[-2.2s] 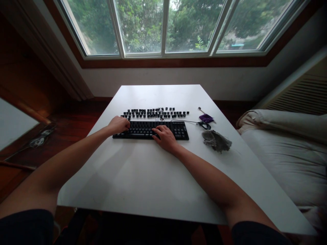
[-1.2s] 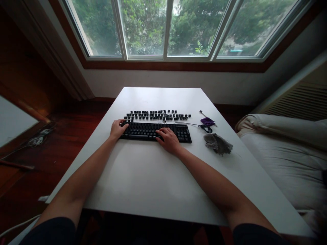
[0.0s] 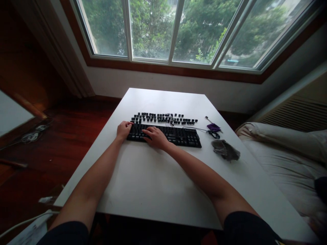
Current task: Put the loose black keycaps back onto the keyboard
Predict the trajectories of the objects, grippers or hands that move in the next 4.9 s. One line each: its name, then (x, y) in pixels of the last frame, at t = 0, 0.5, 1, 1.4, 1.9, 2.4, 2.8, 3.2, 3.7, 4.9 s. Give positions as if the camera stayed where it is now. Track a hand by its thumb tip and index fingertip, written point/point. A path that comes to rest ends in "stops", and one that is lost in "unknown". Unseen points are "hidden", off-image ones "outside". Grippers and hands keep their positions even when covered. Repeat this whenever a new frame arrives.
black keycap: (136, 122) (136, 122) (136, 122) (136, 122) (136, 122) (136, 122) (136, 122) (136, 122) (137, 122) (135, 129)
right hand: (145, 138)/(142, 132) (143, 123)/(140, 122) (142, 123)/(139, 122) (142, 122)/(139, 122) (140, 130)/(138, 129) (140, 132)/(139, 132) (138, 134)/(137, 129) (138, 138)/(137, 132) (137, 122)/(137, 121) (136, 131)/(135, 130)

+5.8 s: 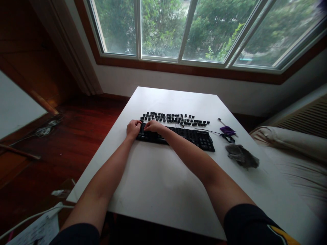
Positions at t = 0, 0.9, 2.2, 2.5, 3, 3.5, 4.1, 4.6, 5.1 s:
black keycap: (142, 118) (142, 118) (142, 118) (142, 118) (142, 118) (142, 119) (142, 129) stops
left hand: (139, 124)/(142, 123) (139, 124)/(142, 124) (139, 124)/(142, 123) (139, 124)/(142, 123) (137, 123)/(141, 118) (140, 121)/(143, 119) (141, 130)/(143, 131) stops
right hand: (145, 130)/(144, 130) (147, 130)/(144, 129) (143, 139)/(143, 131) (144, 140)/(143, 131) (146, 141)/(145, 132) stops

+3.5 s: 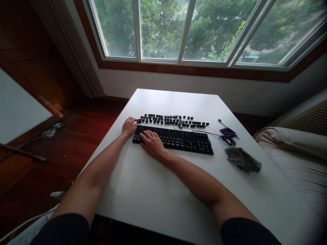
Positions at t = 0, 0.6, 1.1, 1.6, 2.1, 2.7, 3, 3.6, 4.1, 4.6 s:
black keycap: (138, 121) (137, 131) (137, 132) (137, 132) (137, 133) (137, 133) hidden hidden hidden hidden
black keycap: (141, 121) (141, 121) (141, 121) (141, 121) (141, 121) (141, 121) (141, 121) (141, 121) (140, 120) (140, 129)
left hand: (137, 124)/(139, 121) (136, 133)/(138, 134) (135, 133)/(137, 133) (136, 133)/(138, 132) (136, 134)/(138, 133) (137, 134)/(136, 134) (135, 130)/(137, 128) (139, 122)/(140, 118) (138, 123)/(138, 121) (138, 129)/(140, 129)
right hand: (142, 143)/(140, 134) (143, 140)/(143, 132) (142, 140)/(142, 133) (142, 142)/(141, 134) (140, 144)/(139, 133) (140, 143)/(139, 134) (140, 143)/(139, 133) (141, 143)/(140, 131) (144, 136)/(145, 131) (145, 136)/(145, 132)

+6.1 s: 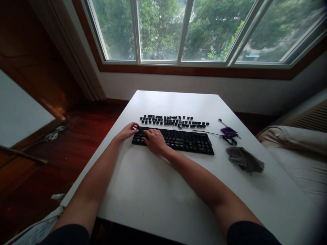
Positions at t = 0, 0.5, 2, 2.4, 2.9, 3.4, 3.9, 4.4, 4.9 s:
black keycap: (143, 122) (143, 122) (140, 128) stops
right hand: (143, 138)/(144, 132) (144, 124)/(145, 122) (141, 132)/(141, 131) (141, 133)/(140, 131) (139, 139)/(140, 131) (142, 133)/(141, 132) (140, 132)/(141, 132) stops

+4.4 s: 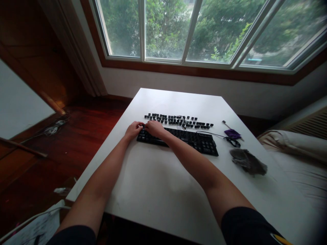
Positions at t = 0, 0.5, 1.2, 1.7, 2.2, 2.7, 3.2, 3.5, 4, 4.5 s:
black keycap: hidden hidden hidden hidden hidden hidden (151, 120) (151, 119) (150, 127) (147, 127)
right hand: (145, 129)/(147, 129) (146, 129)/(145, 127) (147, 128)/(147, 128) (147, 129)/(147, 129) (146, 129)/(146, 129) (151, 124)/(150, 124) (151, 121)/(150, 119) (151, 120)/(151, 119) (151, 130)/(150, 129) (150, 130)/(149, 129)

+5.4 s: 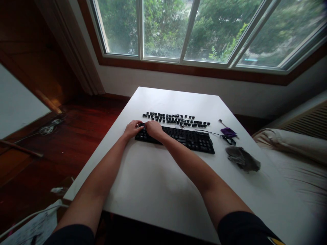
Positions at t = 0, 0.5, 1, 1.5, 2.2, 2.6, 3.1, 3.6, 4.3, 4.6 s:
black keycap: hidden hidden (153, 119) (151, 118) (151, 127) (150, 127) (150, 127) (150, 127) hidden hidden
left hand: (142, 127)/(142, 124) (142, 127)/(142, 124) (146, 128)/(142, 124) (144, 128)/(142, 124) (144, 127)/(142, 124) (144, 127)/(142, 123) (144, 127)/(142, 124) (144, 127)/(142, 124) (146, 127)/(142, 124) (149, 128)/(142, 125)
right hand: (147, 127)/(146, 128) (151, 121)/(150, 121) (153, 119)/(153, 118) (151, 119)/(151, 119) (151, 129)/(151, 129) (151, 129)/(150, 129) (151, 129)/(150, 129) (151, 130)/(150, 130) (153, 126)/(154, 126) (159, 120)/(160, 118)

